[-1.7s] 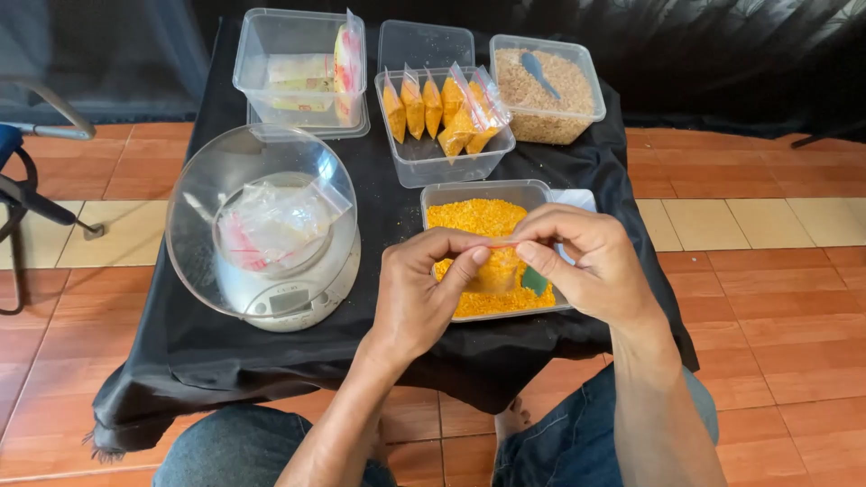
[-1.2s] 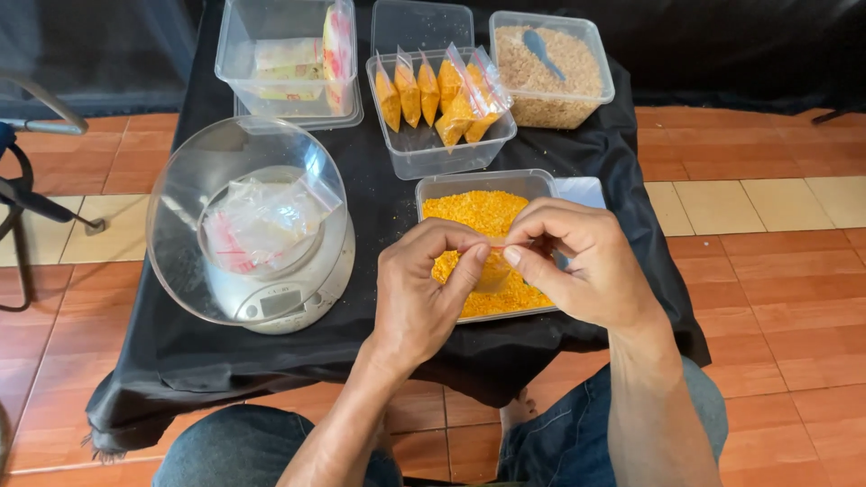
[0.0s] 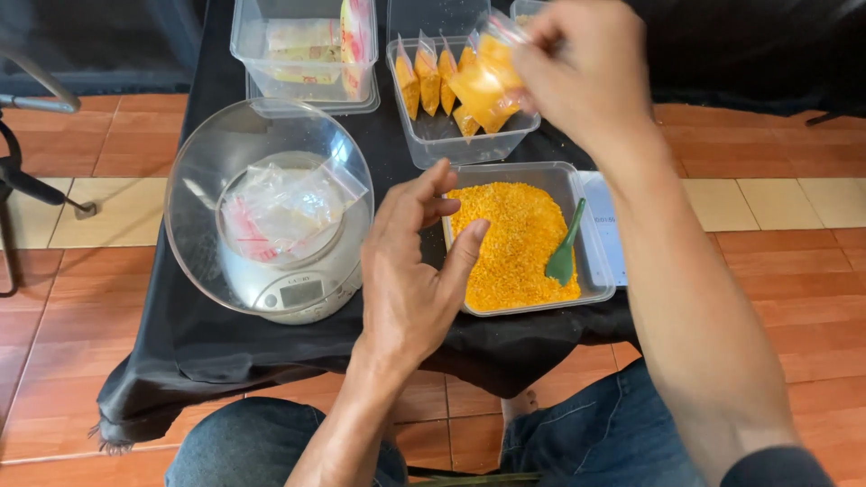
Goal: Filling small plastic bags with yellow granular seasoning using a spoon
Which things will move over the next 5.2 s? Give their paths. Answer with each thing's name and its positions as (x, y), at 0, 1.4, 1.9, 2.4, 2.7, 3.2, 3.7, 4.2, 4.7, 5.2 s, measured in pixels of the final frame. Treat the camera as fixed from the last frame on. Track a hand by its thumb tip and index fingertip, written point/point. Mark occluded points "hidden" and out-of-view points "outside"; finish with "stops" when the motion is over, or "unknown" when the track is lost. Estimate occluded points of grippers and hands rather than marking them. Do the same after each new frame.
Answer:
sealed zip bag of yellow seasoning: (489, 78) (458, 105) stops
green plastic spoon: (567, 249) (567, 249) (567, 249) (579, 257) (589, 261) (630, 270) (641, 254) (637, 251) (687, 250) hidden
small clear zip bag with red stripe: hidden hidden hidden hidden hidden (336, 170) (494, 243) (509, 273) (555, 243) (552, 244)
left hand: (478, 222)/(444, 162) (388, 216)/(363, 171) (415, 211)/(399, 171) (253, 190)/(226, 162) (346, 200)/(304, 152) (346, 194)/(323, 123) (504, 263)/(517, 217) (506, 250)/(539, 225) (554, 243)/(568, 223) (557, 254)/(563, 228)
right hand: (528, 49)/(518, 66) (554, 63)/(573, 71) (557, 210)/(588, 197) (570, 208)/(593, 208) (572, 212)/(590, 224) (598, 230)/(619, 244) (604, 216)/(623, 232) (607, 221)/(626, 237) (603, 245)/(613, 265) (574, 249)/(589, 262)

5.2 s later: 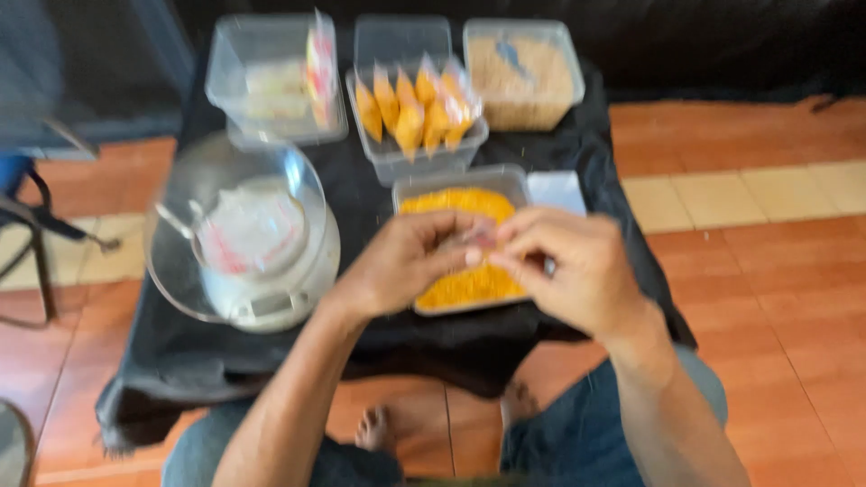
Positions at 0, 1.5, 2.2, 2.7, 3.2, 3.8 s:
green plastic spoon: hidden hidden hidden (492, 256) (507, 236) (526, 222)
small clear zip bag with red stripe: (479, 242) (476, 242) (463, 257) (442, 232) stops
left hand: (485, 251)/(495, 228) (492, 267)/(478, 208) (477, 269)/(475, 232) (462, 242)/(453, 210) (465, 250)/(452, 203) (468, 247)/(454, 197)
right hand: (495, 246)/(507, 256) (491, 245)/(505, 248) (477, 291)/(511, 290) (502, 267)/(525, 275) (508, 226)/(510, 221) (545, 224)/(530, 224)

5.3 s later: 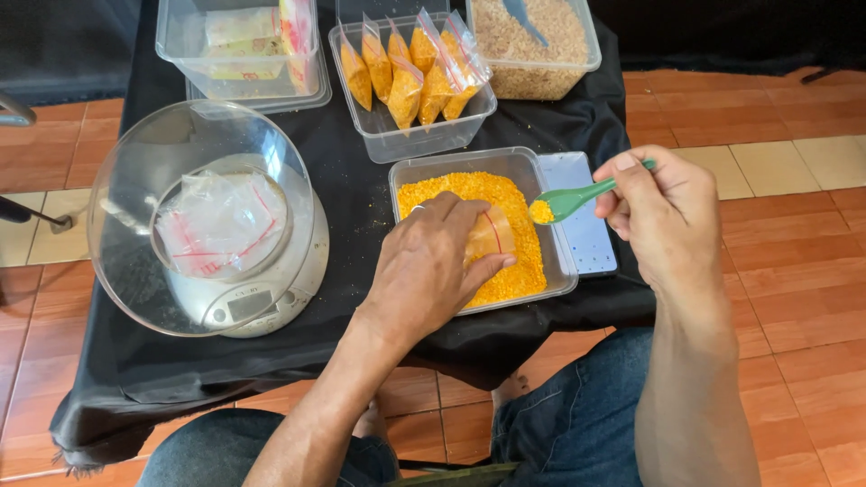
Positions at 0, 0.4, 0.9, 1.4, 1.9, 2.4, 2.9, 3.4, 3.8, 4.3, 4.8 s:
green plastic spoon: (585, 193) (552, 204) (544, 206) (577, 193) (567, 190) (558, 190) (529, 213) (523, 223) (517, 192) (575, 200) (552, 203)
left hand: (509, 256)/(482, 212) (507, 252)/(482, 204) (512, 248)/(479, 193) (508, 253)/(479, 204) (506, 248)/(475, 202) (506, 258)/(475, 208) stops
right hand: (619, 157)/(596, 177) (579, 177)/(560, 191) (563, 184)/(546, 194) (615, 155)/(595, 175) (598, 168)/(581, 176) (587, 158)/(569, 180) (549, 202)/(538, 198) (540, 201)/(533, 210) (529, 187)/(534, 193) (598, 172)/(586, 187) (563, 176)/(554, 198)

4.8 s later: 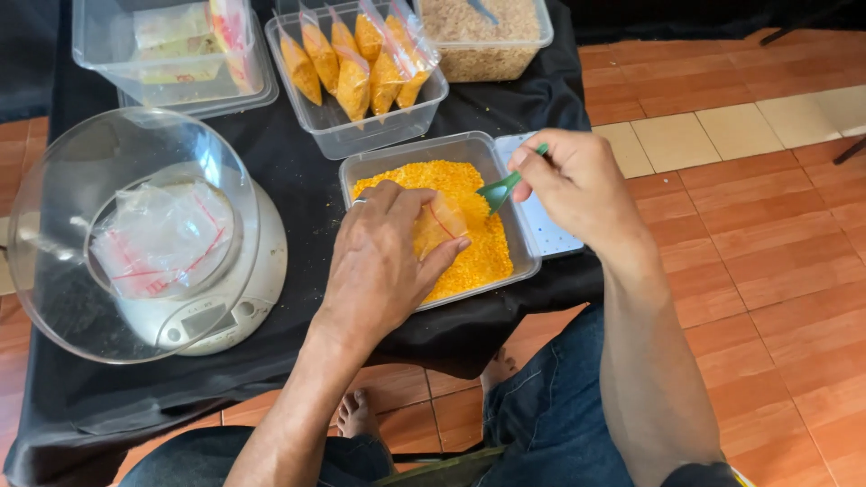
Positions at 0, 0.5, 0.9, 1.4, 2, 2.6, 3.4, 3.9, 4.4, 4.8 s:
green plastic spoon: (507, 184) (512, 174) (495, 175) (492, 178) (460, 203) (490, 192) (531, 189) (525, 183) (527, 180) (487, 185)
right hand: (516, 155)/(509, 178) (528, 137)/(512, 163) (502, 152)/(493, 171) (496, 150)/(490, 175) (472, 179)/(467, 194) (497, 172)/(487, 186) (555, 165)/(535, 170) (544, 149)/(528, 164) (550, 151)/(536, 166) (499, 161)/(486, 175)

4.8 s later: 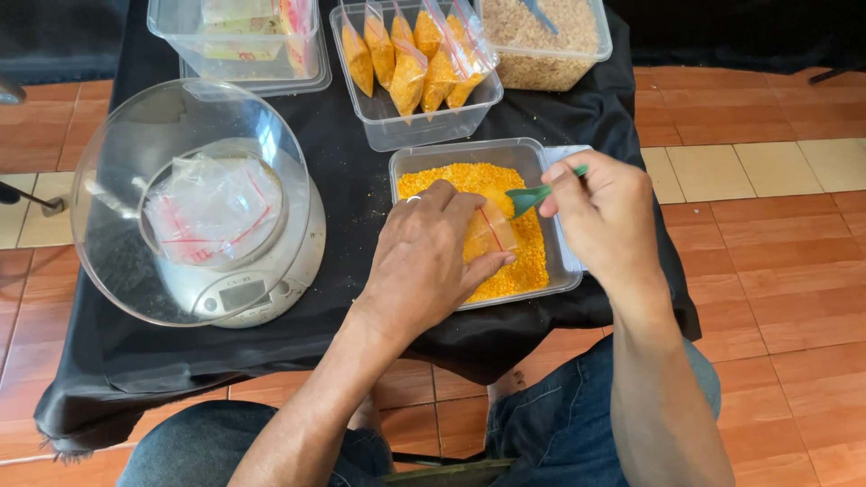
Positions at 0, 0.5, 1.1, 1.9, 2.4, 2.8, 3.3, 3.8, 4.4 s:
green plastic spoon: (540, 193) (581, 180) (550, 187) (577, 183) (580, 230) (544, 191) (551, 196) (538, 228) (578, 179)
right hand: (556, 171)/(540, 184) (610, 148)/(594, 164) (572, 173)/(559, 177) (599, 154)/(585, 167) (603, 206)/(581, 211) (564, 167)/(547, 181) (577, 167)/(563, 180) (555, 191)/(570, 221) (603, 149)/(591, 166)

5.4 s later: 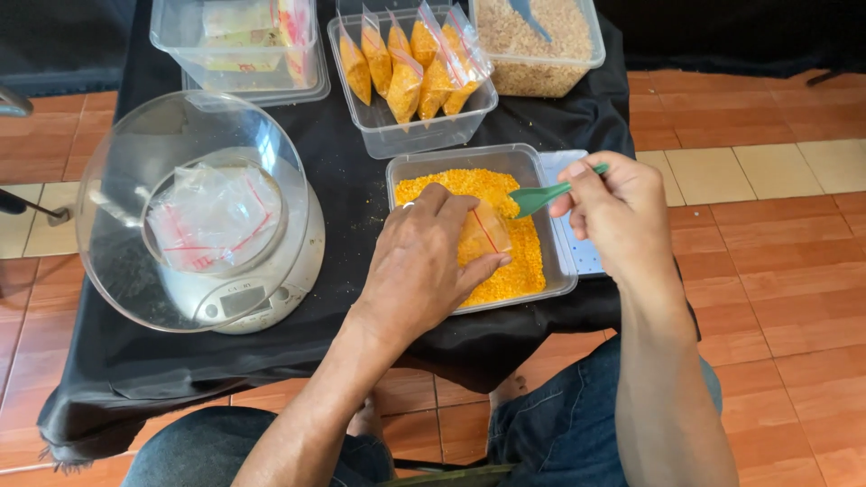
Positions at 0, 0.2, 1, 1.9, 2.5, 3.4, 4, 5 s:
green plastic spoon: (549, 193) (568, 188) (535, 238) (507, 220) (535, 199) (574, 219) (564, 188) (526, 208)
right hand: (571, 165)/(559, 184) (591, 160)/(580, 173) (546, 208)/(548, 237) (528, 197)/(517, 221) (552, 175)/(539, 193) (596, 195)/(578, 199) (588, 159)/(575, 178) (539, 183)/(523, 197)

